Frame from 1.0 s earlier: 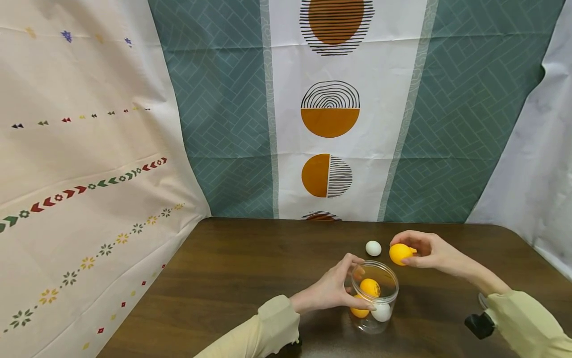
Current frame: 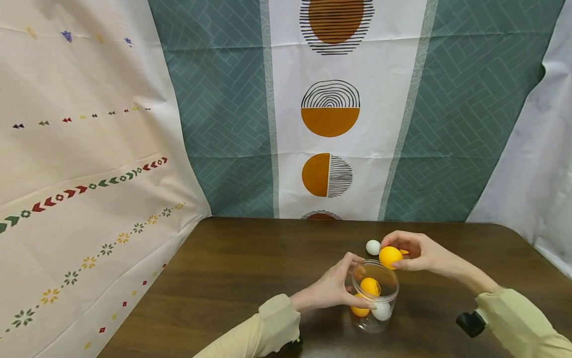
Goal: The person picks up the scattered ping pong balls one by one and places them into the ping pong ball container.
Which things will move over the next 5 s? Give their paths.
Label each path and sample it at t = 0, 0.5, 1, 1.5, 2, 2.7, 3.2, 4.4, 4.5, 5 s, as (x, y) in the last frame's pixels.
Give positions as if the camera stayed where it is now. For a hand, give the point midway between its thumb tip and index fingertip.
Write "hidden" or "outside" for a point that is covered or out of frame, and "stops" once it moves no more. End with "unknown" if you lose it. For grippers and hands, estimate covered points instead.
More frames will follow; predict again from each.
orange ping pong ball: (391, 258) (386, 262) (384, 263) (384, 264) (375, 309) stops
right hand: (386, 257) (383, 261) (381, 262) (381, 263) (382, 261) (384, 256) (389, 248) (404, 239) stops

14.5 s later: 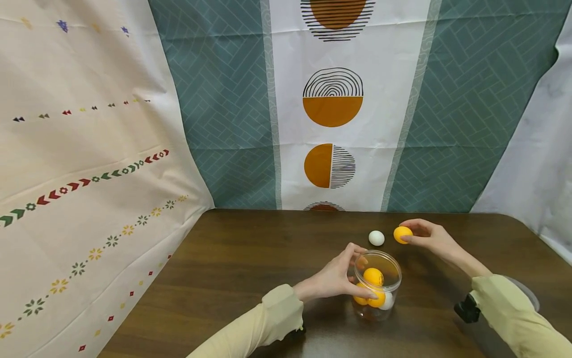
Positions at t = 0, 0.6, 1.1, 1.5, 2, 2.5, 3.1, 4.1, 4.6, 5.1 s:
orange ping pong ball: (403, 235) (397, 234) (392, 234) (389, 232) (385, 234) (384, 241) (383, 247) (382, 254) (387, 278) (387, 278)
right hand: (400, 232) (396, 231) (390, 231) (388, 230) (383, 231) (382, 239) (381, 244) stops

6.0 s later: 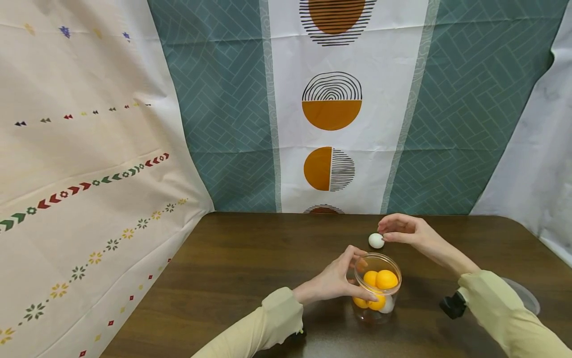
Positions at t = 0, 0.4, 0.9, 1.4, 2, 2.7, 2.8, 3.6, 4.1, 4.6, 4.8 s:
right hand: (382, 231) (382, 229) (381, 228) (380, 228) (376, 229) (375, 232) (374, 232) (373, 234) stops

